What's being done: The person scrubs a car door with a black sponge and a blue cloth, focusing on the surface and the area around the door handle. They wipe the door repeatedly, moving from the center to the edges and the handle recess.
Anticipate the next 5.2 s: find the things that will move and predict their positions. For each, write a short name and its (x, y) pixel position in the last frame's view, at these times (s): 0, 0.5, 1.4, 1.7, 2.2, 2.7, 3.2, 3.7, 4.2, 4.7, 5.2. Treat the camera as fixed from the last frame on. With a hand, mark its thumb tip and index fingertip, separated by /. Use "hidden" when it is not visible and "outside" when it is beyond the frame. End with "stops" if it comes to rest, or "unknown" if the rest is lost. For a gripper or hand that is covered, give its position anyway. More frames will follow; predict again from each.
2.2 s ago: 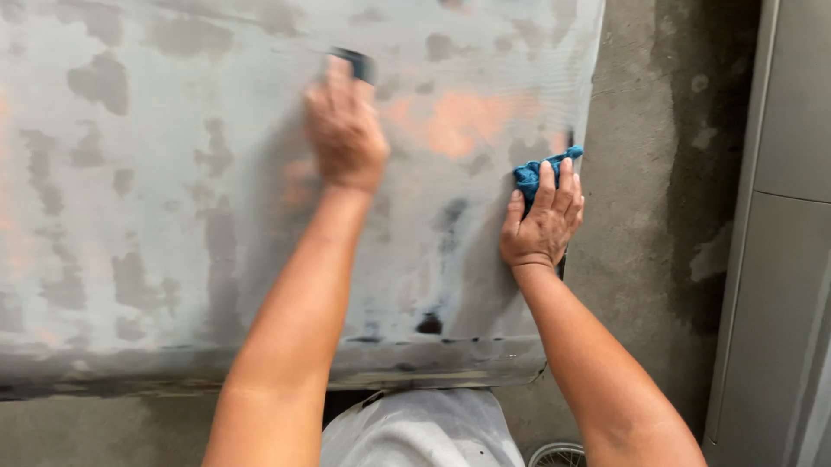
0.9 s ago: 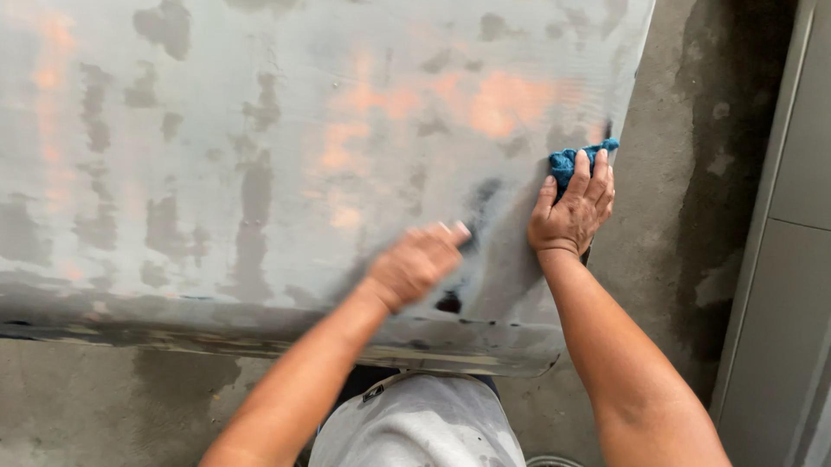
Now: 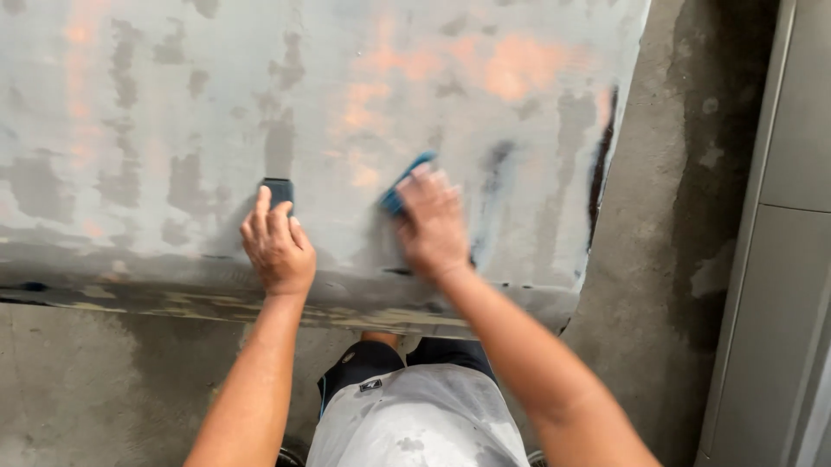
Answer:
black sanding sponge: (277, 197) (437, 231) (505, 251) (540, 193) (580, 95) (560, 29) (589, 8) (602, 66) (528, 44) (474, 20) (452, 68)
blue cloth: (409, 187) (576, 201) (611, 228) (626, 211) (544, 178) (496, 200) (483, 145) (489, 145) (430, 113) (392, 109) (393, 110)
left hand: (292, 219)/(284, 203) (434, 261)/(437, 246) (530, 262)/(519, 248) (571, 205)/(549, 187) (549, 182)/(525, 167) (514, 186)/(470, 183) (488, 122)/(453, 143) (496, 124)/(462, 145) (442, 92)/(405, 113) (403, 88)/(360, 106) (404, 90)/(363, 107)
right hand: (406, 223)/(408, 184) (550, 225)/(574, 195) (609, 224)/(604, 200) (630, 196)/(615, 181) (588, 132)/(579, 104) (585, 42)/(573, 30) outside (630, 36)/(614, 41) (549, 14)/(525, 25) outside/(479, 16) (475, 35)/(456, 46)

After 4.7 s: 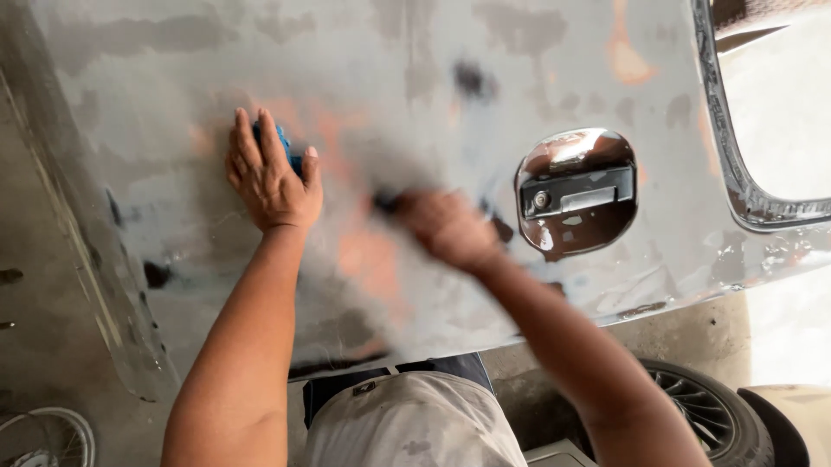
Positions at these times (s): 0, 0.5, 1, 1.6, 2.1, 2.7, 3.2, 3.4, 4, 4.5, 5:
black sanding sponge: (391, 204) (345, 196) (325, 169) (344, 191) (421, 141) (402, 100) (387, 20) (329, 74) (419, 94) (348, 175) (419, 48)
right hand: (421, 226)/(396, 207) (383, 209)/(367, 194) (364, 169)/(338, 151) (384, 193)/(369, 178) (465, 169)/(453, 150) (423, 139)/(413, 120) (404, 68)/(395, 41) (373, 100)/(348, 76) (452, 130)/(437, 110) (397, 164)/(384, 151) (439, 94)/(435, 68)

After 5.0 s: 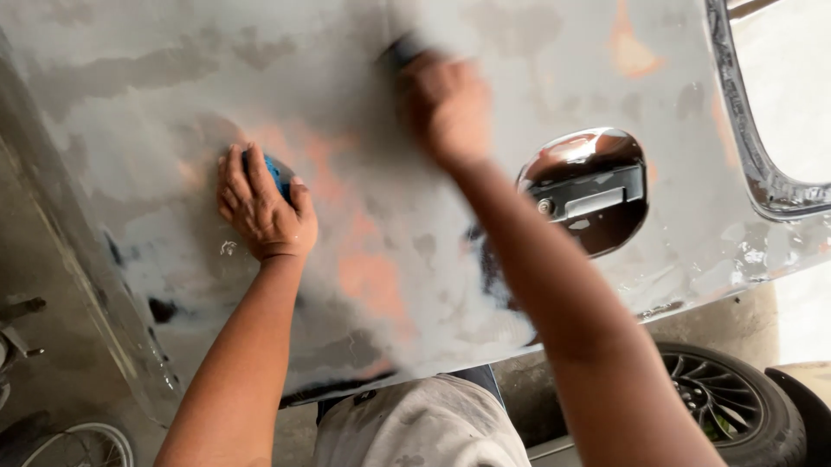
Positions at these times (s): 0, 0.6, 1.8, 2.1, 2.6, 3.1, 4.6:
black sanding sponge: (405, 56) (482, 103) (427, 40) (466, 115) (390, 270) (434, 308) (783, 218)
blue cloth: (271, 175) (270, 175) (273, 176) (272, 178) (267, 180) (276, 282) (679, 249)
left hand: (296, 181)/(253, 144) (295, 179)/(251, 144) (297, 182)/(253, 146) (295, 183)/(251, 146) (295, 191)/(244, 155) (297, 292)/(271, 263) (688, 291)/(672, 242)
right hand: (431, 101)/(424, 75) (500, 147)/(498, 125) (442, 90)/(444, 62) (489, 157)/(476, 134) (422, 288)/(409, 268) (466, 326)/(459, 306) (769, 239)/(781, 222)

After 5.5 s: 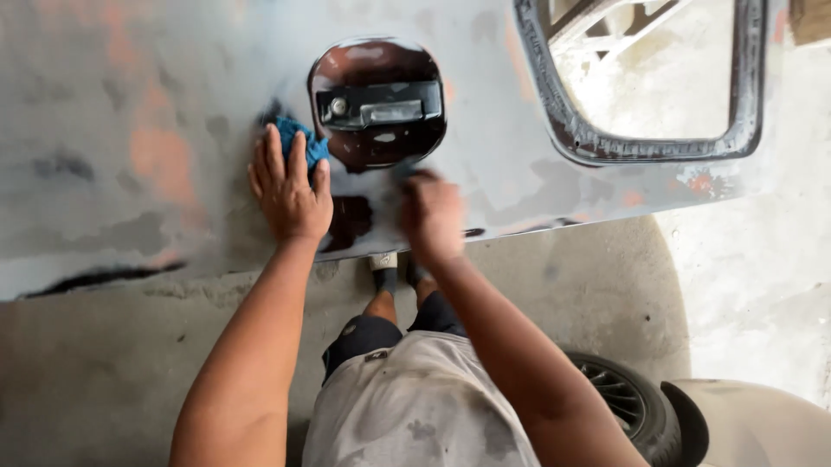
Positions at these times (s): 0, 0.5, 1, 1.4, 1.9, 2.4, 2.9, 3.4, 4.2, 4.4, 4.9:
black sanding sponge: (408, 178) (477, 147) (586, 174) (491, 185) (384, 232) (414, 200) (532, 156) (574, 158) (419, 174) (431, 173) (470, 98)
blue cloth: (299, 144) (297, 136) (298, 137) (295, 132) (297, 134) (296, 134) (296, 133) (298, 137) (296, 135) (295, 137) (274, 93)
left hand: (325, 158)/(298, 129) (323, 154)/(296, 126) (324, 151)/(297, 123) (323, 150)/(293, 121) (323, 151)/(293, 123) (324, 152)/(294, 124) (326, 152)/(295, 125) (325, 151)/(295, 124) (323, 152)/(293, 123) (323, 153)/(293, 122) (303, 121)/(273, 87)
right hand: (408, 202)/(407, 179) (473, 172)/(479, 154) (565, 190)/(577, 178) (500, 220)/(497, 199) (407, 249)/(396, 229) (448, 221)/(442, 200) (523, 186)/(535, 170) (555, 173)/(567, 160) (429, 205)/(432, 178) (444, 198)/(442, 179) (470, 135)/(472, 110)

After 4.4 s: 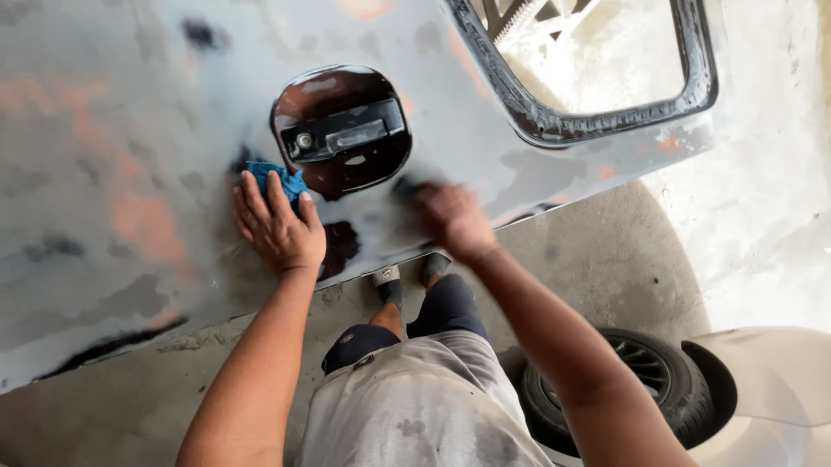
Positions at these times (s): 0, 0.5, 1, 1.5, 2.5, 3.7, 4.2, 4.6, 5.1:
black sanding sponge: (409, 191) (431, 114) (455, 13) outside (234, 11) outside outside outside outside
blue cloth: (274, 183) (246, 147) (209, 78) (151, 49) (148, 42) (149, 42) outside outside outside
left hand: (303, 193)/(270, 170) (279, 167)/(245, 141) (245, 94)/(206, 68) (191, 68)/(147, 43) (182, 56)/(135, 31) (184, 59)/(135, 34) (158, 15)/outside outside outside
right hand: (427, 212)/(420, 195) (439, 147)/(435, 125) (438, 57)/(435, 32) (416, 6)/outside (272, 35)/(252, 8) (369, 7)/outside (354, 8)/outside (357, 20)/outside (354, 12)/outside

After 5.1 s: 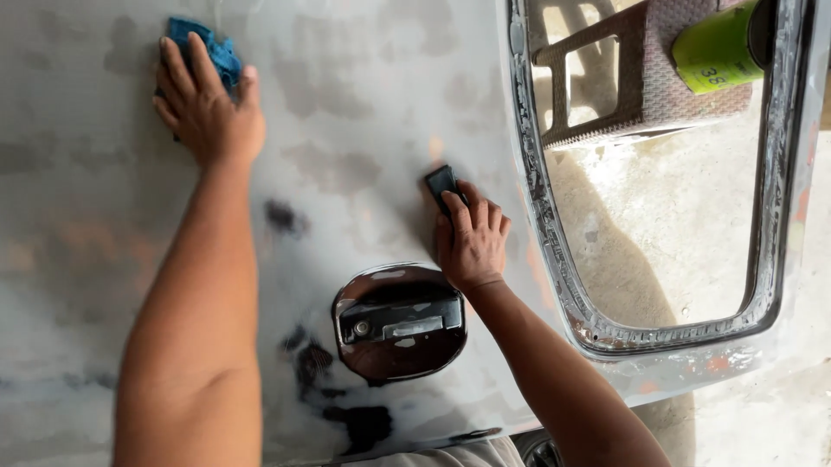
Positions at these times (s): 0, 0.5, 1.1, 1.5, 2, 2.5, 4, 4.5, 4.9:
black sanding sponge: (443, 185) (444, 186) (446, 187) (448, 188) (467, 176) (465, 144) (366, 44) (279, 24) (345, 7)
blue cloth: (204, 54) (464, 123) (399, 189) (142, 213) (217, 210) (218, 207) (211, 216) stops
left hand: (256, 75)/(200, 36) (496, 160)/(485, 114) (434, 236)/(410, 185) (205, 224)/(151, 198) (263, 243)/(221, 200) (260, 241)/(220, 200) stops
right hand: (440, 221)/(446, 191) (441, 227)/(451, 194) (445, 221)/(449, 193) (448, 217)/(451, 189) (453, 199)/(466, 175) (446, 185)/(455, 160) (352, 94)/(345, 70) (292, 75)/(272, 50) (345, 54)/(333, 24)

